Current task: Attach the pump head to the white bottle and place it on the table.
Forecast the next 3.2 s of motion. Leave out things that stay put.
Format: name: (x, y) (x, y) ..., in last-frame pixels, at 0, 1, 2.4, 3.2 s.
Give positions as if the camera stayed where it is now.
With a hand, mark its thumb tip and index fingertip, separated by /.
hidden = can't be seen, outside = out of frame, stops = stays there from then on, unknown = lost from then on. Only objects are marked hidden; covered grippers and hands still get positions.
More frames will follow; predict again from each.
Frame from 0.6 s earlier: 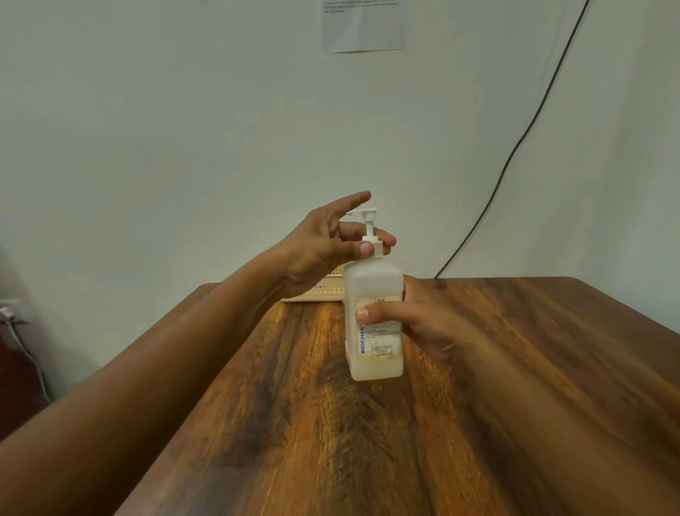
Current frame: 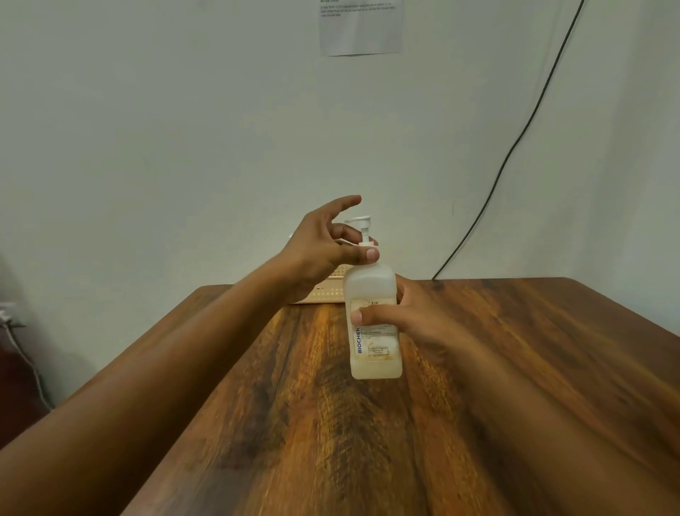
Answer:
translucent white bottle: (373, 319) (366, 298) (411, 264) (410, 261)
white pump head: (365, 235) (363, 224) (413, 229) (411, 227)
left hand: (377, 258)/(357, 202) (383, 235)/(343, 195) (383, 259)/(367, 234) (368, 259)/(353, 233)
right hand: (354, 314)/(359, 280) (348, 299)/(375, 261) (415, 265)/(418, 247) (415, 259)/(419, 249)

